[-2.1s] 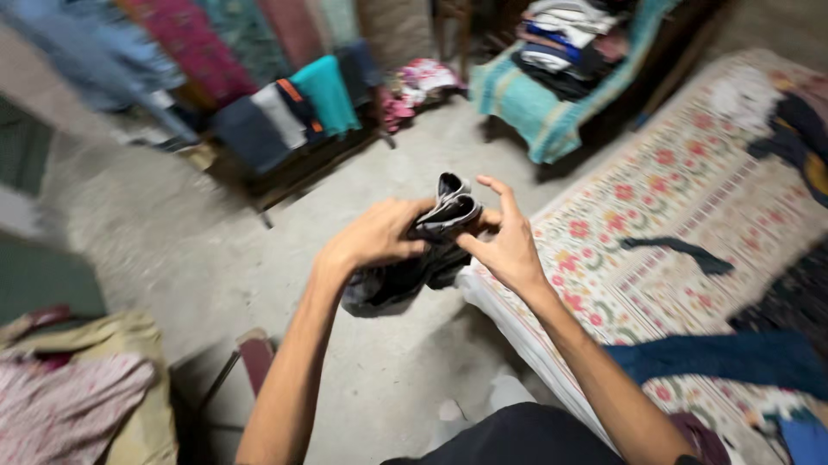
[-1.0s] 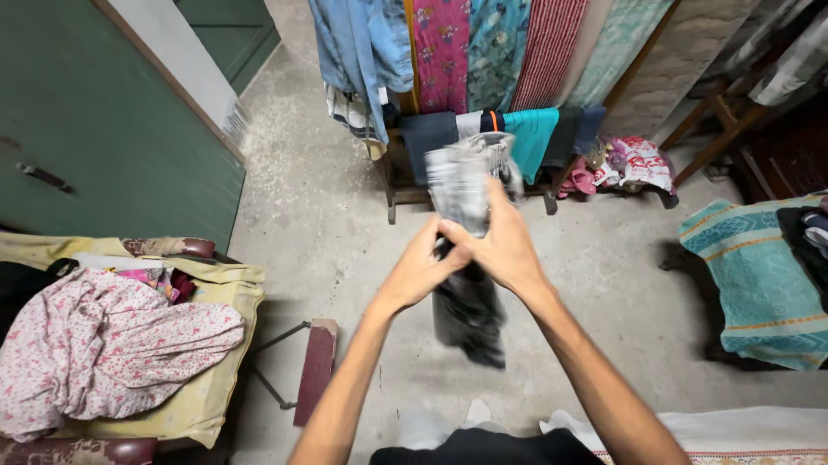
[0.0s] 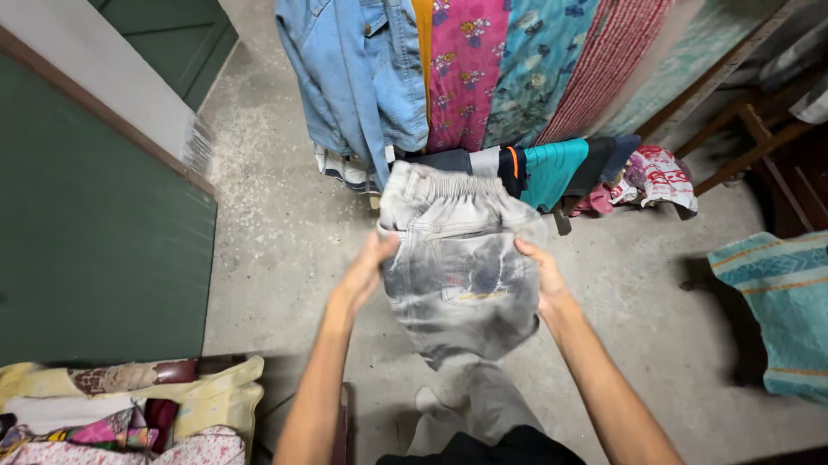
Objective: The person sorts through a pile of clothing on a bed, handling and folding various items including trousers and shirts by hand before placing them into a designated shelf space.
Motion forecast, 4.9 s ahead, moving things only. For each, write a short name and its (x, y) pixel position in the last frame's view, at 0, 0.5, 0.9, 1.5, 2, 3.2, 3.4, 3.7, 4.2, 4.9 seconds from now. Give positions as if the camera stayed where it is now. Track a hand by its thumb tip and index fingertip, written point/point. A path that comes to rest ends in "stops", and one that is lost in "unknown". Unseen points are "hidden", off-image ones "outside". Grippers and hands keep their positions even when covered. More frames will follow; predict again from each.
grey faded jeans: (459, 265) (450, 244) (437, 185) (444, 194) (450, 201) (424, 188) stops
left hand: (397, 235)/(397, 216) (421, 229)/(419, 232) (404, 176)/(394, 165) (392, 166)/(381, 153) (391, 176)/(379, 161) (382, 187)/(372, 168) (393, 225)/(379, 207) (405, 280)/(389, 269) (389, 283)/(377, 266) (411, 265)/(400, 252)
right hand: (517, 242)/(493, 246) (474, 216)/(469, 221) (441, 150)/(441, 152) (492, 166)/(494, 168) (460, 184)/(461, 184) (442, 183)/(441, 148) (441, 191)/(442, 167) (451, 231)/(453, 221) (480, 323)/(479, 315) (499, 282)/(500, 271)

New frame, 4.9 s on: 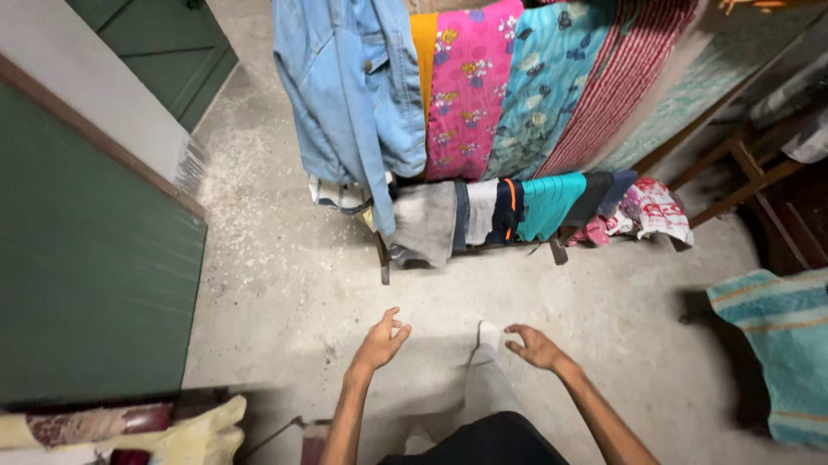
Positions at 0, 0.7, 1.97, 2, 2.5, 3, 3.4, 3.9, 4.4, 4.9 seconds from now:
grey faded jeans: (422, 222) (426, 207) (423, 212) (423, 212) (424, 213) (427, 211) (431, 217) (429, 211) (431, 210) (421, 206)
left hand: (408, 327)/(397, 309) (432, 206)/(429, 201) (424, 278)/(419, 276) (425, 279)/(420, 277) (432, 289)/(427, 287) (441, 312)/(439, 301) (461, 319)/(457, 312) (452, 320)/(446, 299) (452, 313)/(448, 299) (439, 277)/(439, 263)
right hand: (506, 343)/(507, 329) (491, 151)/(486, 149) (460, 202)/(448, 199) (459, 209)/(447, 208) (409, 186)/(399, 182) (437, 176)/(427, 172) (420, 179)/(411, 174) (423, 181)/(416, 175) (416, 175)/(411, 168) (457, 195)/(447, 188)

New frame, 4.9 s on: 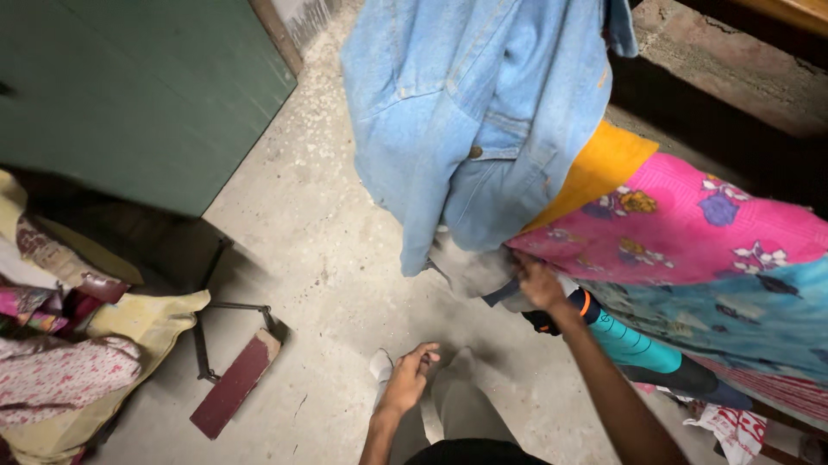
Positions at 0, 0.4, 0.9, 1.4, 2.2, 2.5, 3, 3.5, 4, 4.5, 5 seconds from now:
left hand: (423, 362)/(436, 344) (398, 392)/(406, 375) outside outside outside outside outside outside outside outside outside
right hand: (517, 271)/(514, 253) (495, 265)/(487, 251) (361, 366)/(353, 357) outside outside outside outside outside outside outside outside

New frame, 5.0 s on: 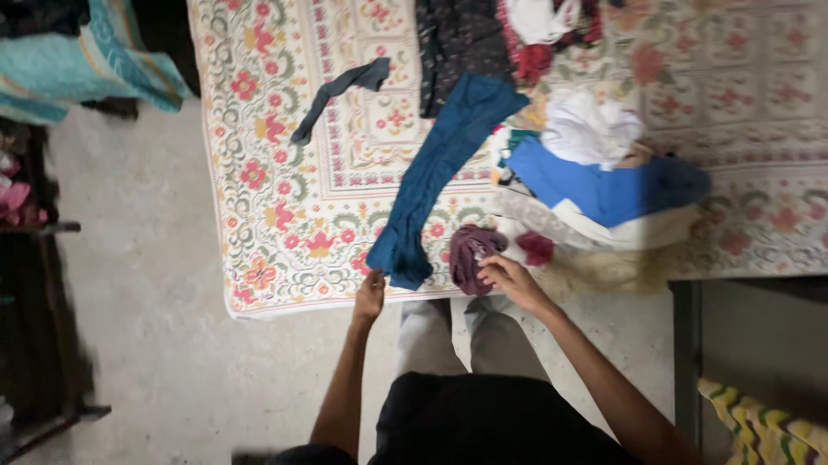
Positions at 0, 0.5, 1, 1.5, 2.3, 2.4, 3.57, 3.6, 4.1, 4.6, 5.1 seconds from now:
dark teal-blue T-shirt: (433, 168) (461, 173) (449, 216) (453, 226) (402, 395) (425, 417) (491, 288) (496, 292) (625, 325) (597, 338) (498, 252)
left hand: (382, 274)/(380, 266) (407, 288)/(402, 272) (372, 253)/(369, 243) (320, 277)/(295, 229) unknown
right hand: (490, 269)/(482, 266) (437, 287)/(447, 266) (519, 264)/(528, 250) (618, 213)/(607, 197) (566, 283)/(547, 270) (551, 317)/(528, 308) (692, 218)/(659, 199) (705, 227)/(670, 205) (762, 296)/(713, 275) (726, 235)/(659, 205) (707, 180)/(681, 159)

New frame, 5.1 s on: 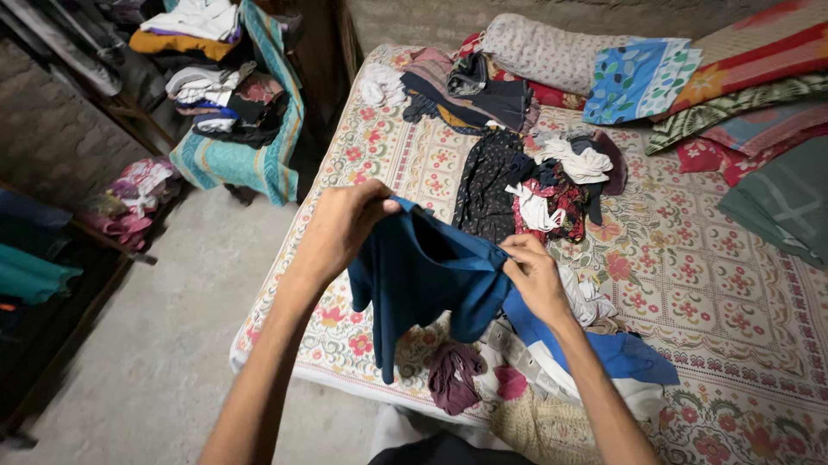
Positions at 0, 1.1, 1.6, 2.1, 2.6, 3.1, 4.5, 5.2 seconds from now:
dark teal-blue T-shirt: (420, 278) (365, 264) (364, 266) (378, 270) (346, 280) (350, 272) (383, 292) (387, 275)
left hand: (400, 207)/(389, 205) (326, 190)/(324, 192) (338, 202)/(337, 200) (362, 198)/(362, 207) (379, 226)/(385, 227) (373, 245)/(388, 233) (375, 285)/(384, 273) (346, 259)/(347, 240)
right hand: (506, 263)/(496, 250) (468, 245)/(471, 240) (465, 262)/(469, 262) (450, 240)/(449, 246) (397, 237)/(396, 231) (387, 243)/(402, 227) (401, 259)/(410, 248) (444, 245)/(458, 238)

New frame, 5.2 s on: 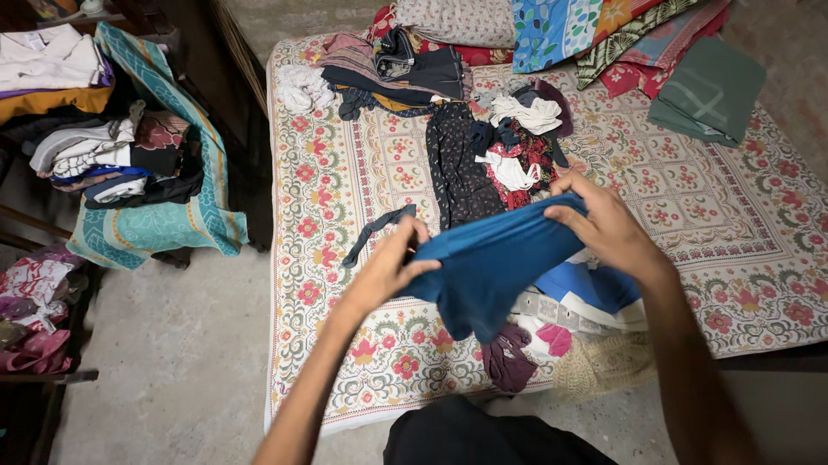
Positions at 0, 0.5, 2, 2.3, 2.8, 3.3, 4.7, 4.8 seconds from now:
dark teal-blue T-shirt: (492, 265) (474, 247) (477, 265) (395, 264) outside outside outside outside
left hand: (438, 265)/(426, 245) (422, 205)/(425, 192) (460, 243)/(447, 214) (381, 281)/(366, 250) outside/(182, 436) outside outside outside
right hand: (545, 213)/(553, 201) (532, 211)/(539, 207) (458, 155)/(442, 187) (443, 195)/(397, 249) outside/(210, 444) outside outside outside

